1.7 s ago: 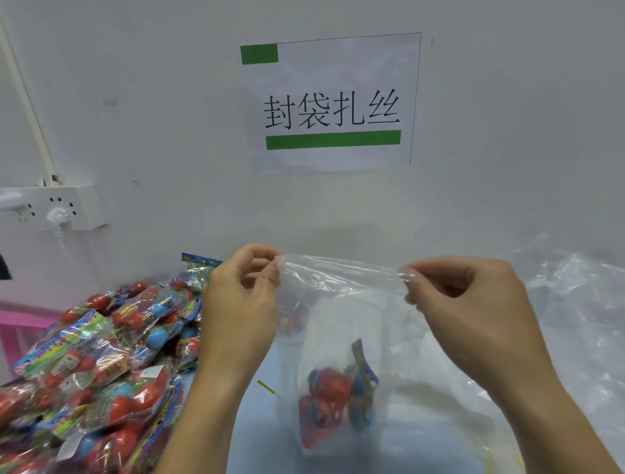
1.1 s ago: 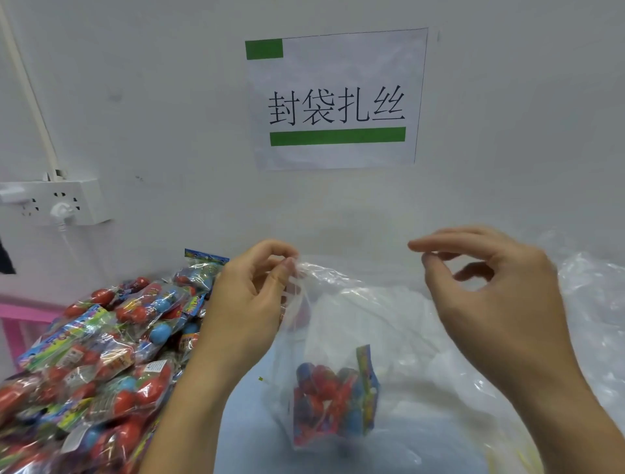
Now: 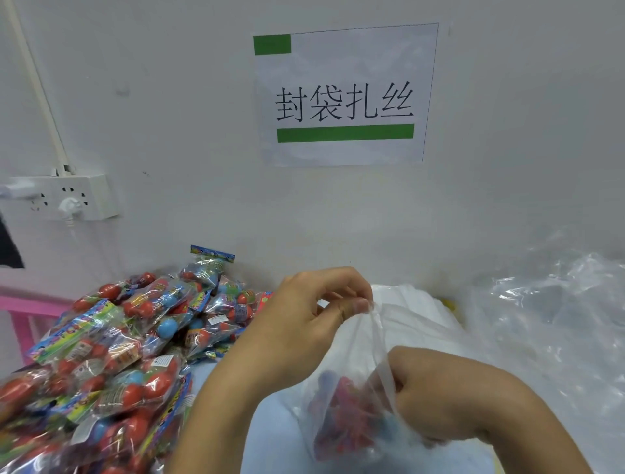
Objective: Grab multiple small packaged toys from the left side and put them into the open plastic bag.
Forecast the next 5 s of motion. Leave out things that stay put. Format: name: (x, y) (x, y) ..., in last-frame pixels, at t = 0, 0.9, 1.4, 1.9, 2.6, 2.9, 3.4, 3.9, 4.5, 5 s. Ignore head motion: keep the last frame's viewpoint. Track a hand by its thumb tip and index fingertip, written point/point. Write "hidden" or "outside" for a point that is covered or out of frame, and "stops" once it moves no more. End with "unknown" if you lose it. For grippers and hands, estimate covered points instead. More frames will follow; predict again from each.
large clear plastic bag: (350, 386) (360, 377) (361, 387) (364, 381) (352, 363) (345, 363) (347, 340) (365, 347) (373, 353) (369, 362)
toy egg pack with red header and barcode: (342, 415) (359, 382) (363, 412) (362, 403) (338, 392) (324, 391) (323, 372) (335, 389) (341, 367) (340, 374)
left hand: (368, 296)/(373, 309) (350, 276)/(360, 285) (351, 278)/(361, 285) (349, 274)/(359, 283) (283, 258)/(295, 267) (273, 254)/(286, 262) (273, 247)/(292, 248) (302, 412)/(283, 392) (283, 353)/(302, 342) (282, 356)/(302, 349)
right hand: (390, 394)/(378, 411) (374, 338)/(366, 353) (390, 353)/(364, 370) (387, 359)/(353, 369) (443, 261)/(419, 241) (426, 346)/(402, 304) (417, 317)/(399, 318) (433, 335)/(412, 328) (454, 328)/(427, 311) (419, 285)/(397, 301)

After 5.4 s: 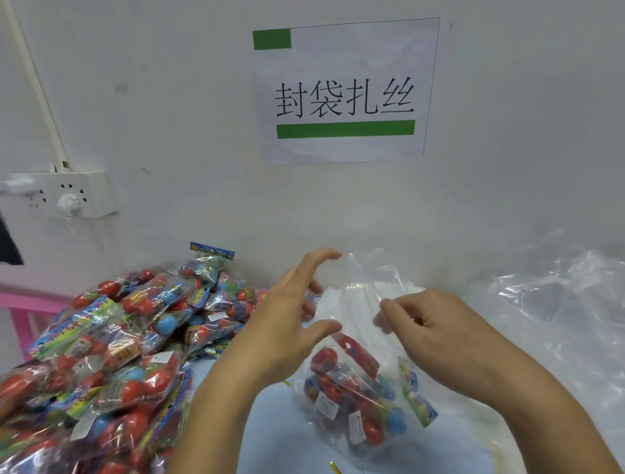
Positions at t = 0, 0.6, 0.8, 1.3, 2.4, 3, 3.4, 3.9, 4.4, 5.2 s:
large clear plastic bag: (363, 366) (351, 374) (345, 383) (353, 373) (365, 372) (378, 369) (399, 366) (387, 388) stops
toy egg pack with red header: (239, 305) (239, 305) (239, 305) (239, 305) (239, 305) (239, 305) (239, 305) (239, 305) (247, 309) (282, 301)
toy egg pack with red header and barcode: (337, 376) (329, 378) (328, 381) (351, 372) (339, 390) (342, 393) (360, 393) (353, 396) stops
left hand: (345, 321)/(348, 254) (331, 285)/(352, 294) (331, 294)/(356, 305) (323, 283)/(345, 291) (328, 278)/(338, 285) (342, 278)/(350, 281) (301, 274)/(308, 261) (244, 358)/(232, 332) (223, 353)/(233, 346) (276, 273)/(255, 260)
right hand: (383, 295)/(386, 329) (392, 334)/(349, 340) (364, 359)/(356, 376) (401, 343)/(398, 364) (429, 316)/(422, 327) (452, 280)/(442, 286) (513, 246)/(488, 232) (319, 306)/(295, 316) (331, 311)/(307, 322) (335, 309)/(320, 315)

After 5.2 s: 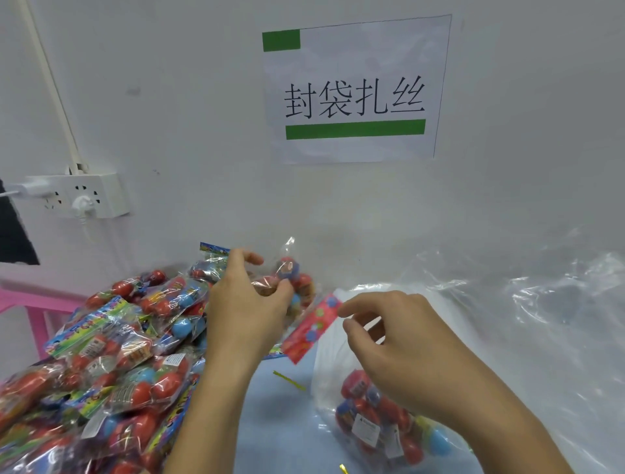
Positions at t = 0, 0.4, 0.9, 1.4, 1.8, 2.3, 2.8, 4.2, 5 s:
toy egg pack with red header: (293, 303) (350, 264) (371, 281) (376, 302) (375, 303) (373, 306) (376, 306) (399, 283) (386, 274)
toy egg pack with red header: hidden hidden hidden (261, 301) (254, 313) (253, 314) (260, 310) (354, 276) (372, 266)
left hand: (285, 274)/(264, 261) (313, 258)/(312, 254) (327, 277)/(331, 279) (261, 355)/(268, 340) (268, 357)/(271, 371) (277, 333)/(259, 311) (260, 311)/(261, 309) (341, 285)/(330, 257) (372, 282)/(346, 256)
right hand: (345, 311)/(331, 317) (367, 260)/(368, 279) (387, 264)/(386, 286) (379, 277)/(384, 303) (376, 281)/(382, 305) (376, 282)/(378, 302) (379, 280)/(382, 302) (399, 268)/(388, 269) (379, 265)/(391, 258)

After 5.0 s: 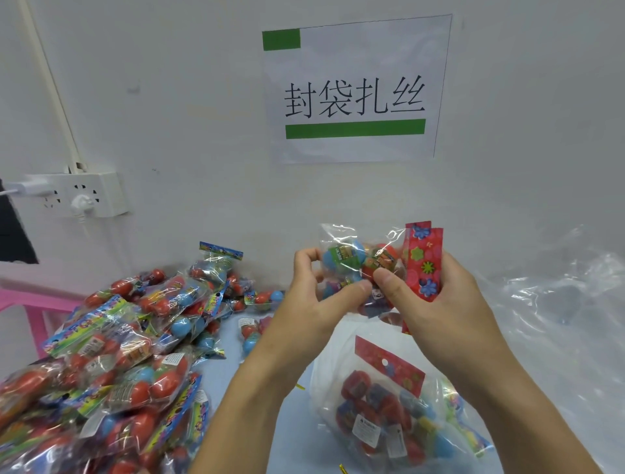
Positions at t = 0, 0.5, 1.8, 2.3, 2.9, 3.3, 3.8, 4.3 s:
large clear plastic bag: (398, 393) (398, 393) (398, 393) (404, 391) (333, 384) (298, 390) (357, 376) (323, 386)
toy egg pack with red header: (386, 274) (367, 287) (381, 297) (475, 263) (505, 260) (506, 268) (487, 270) (416, 317)
toy egg pack with red header: (371, 266) (354, 273) (371, 280) (462, 243) (492, 243) (494, 251) (474, 255) (403, 301)
toy egg pack with red header and barcode: (375, 393) (375, 393) (375, 393) (376, 395) (298, 383) (294, 383) hidden hidden
left hand: (371, 282)/(346, 255) (342, 251)/(342, 260) (317, 240)/(361, 259) (364, 371)/(330, 330) (263, 323)/(273, 310) (436, 332)/(458, 313) (362, 301)/(356, 318) (340, 303)/(351, 294)
right hand: (379, 264)/(390, 258) (356, 282)/(369, 257) (352, 288)/(362, 264) (460, 233)/(439, 235) (488, 228)/(475, 228) (476, 234)/(480, 243) (479, 244)/(455, 246) (391, 295)/(399, 291)

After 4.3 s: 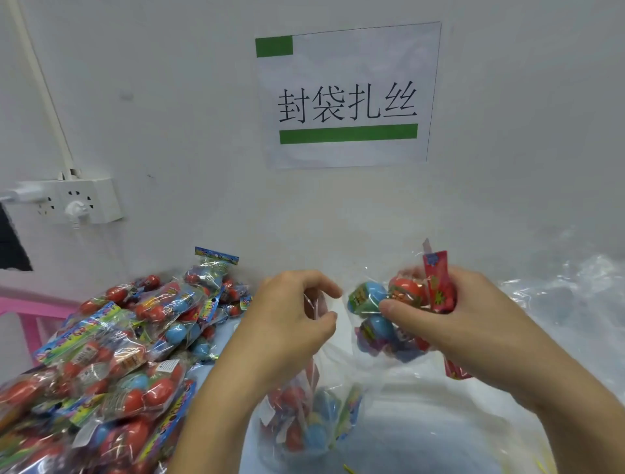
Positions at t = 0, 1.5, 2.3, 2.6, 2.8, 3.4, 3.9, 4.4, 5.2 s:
large clear plastic bag: (317, 391) (307, 401) (310, 408) (313, 408) (314, 407) (330, 401) (316, 378) (340, 384) (350, 384)
toy egg pack with red header: (408, 321) (364, 334) (340, 367) (334, 375) (337, 377) (342, 374) (340, 359) (349, 362) (356, 366)
toy egg pack with red header: (395, 305) (358, 322) (334, 359) (329, 371) (331, 372) (335, 371) (333, 346) (339, 349) (346, 354)
left hand: (333, 307)/(345, 299) (338, 279)/(349, 287) (358, 293)/(370, 294) (360, 295)/(376, 298) (359, 293)/(375, 298) (378, 295)/(393, 297) (283, 296)/(267, 313) (299, 314)/(319, 356) (336, 322)/(338, 325)
right hand: (383, 299)/(392, 295) (339, 292)/(358, 337) (321, 325)/(341, 365) (317, 332)/(338, 366) (324, 335)/(341, 367) (333, 341)/(337, 352) (330, 325)/(338, 364) (333, 329)/(348, 355) (347, 335)/(363, 362)

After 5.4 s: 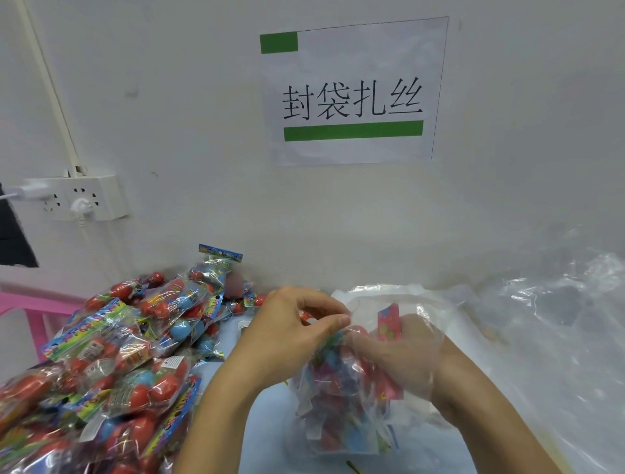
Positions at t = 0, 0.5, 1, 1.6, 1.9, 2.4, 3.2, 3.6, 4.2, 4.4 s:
large clear plastic bag: (356, 381) (362, 378) (376, 378) (378, 384) (347, 373) (329, 361) (365, 377) (370, 380) (357, 410) (357, 410)
toy egg pack with red header: (359, 364) (364, 358) (363, 363) (363, 379) (338, 368) (313, 369) (353, 393) (357, 406) (357, 420) (357, 417)
toy egg pack with red header: (352, 352) (357, 351) (356, 357) (353, 372) (328, 361) (303, 363) (343, 396) (347, 414) (347, 425) (349, 423)
left hand: (347, 314)/(353, 314) (386, 322)/(392, 319) (383, 310)/(387, 302) (385, 326)/(384, 316) (324, 295)/(335, 293) (286, 288)/(297, 294) (297, 335)/(304, 343) (322, 358)/(334, 358) (326, 362)/(332, 360) (325, 361)/(329, 359)
right hand: (348, 332)/(370, 356) (348, 329)/(362, 355) (378, 326)/(373, 325) (363, 327)/(373, 351) (397, 287)/(379, 296) (392, 383)/(396, 364) (419, 336)/(421, 349) (413, 269)/(362, 271) (365, 377)/(356, 383) (375, 375)/(371, 388)

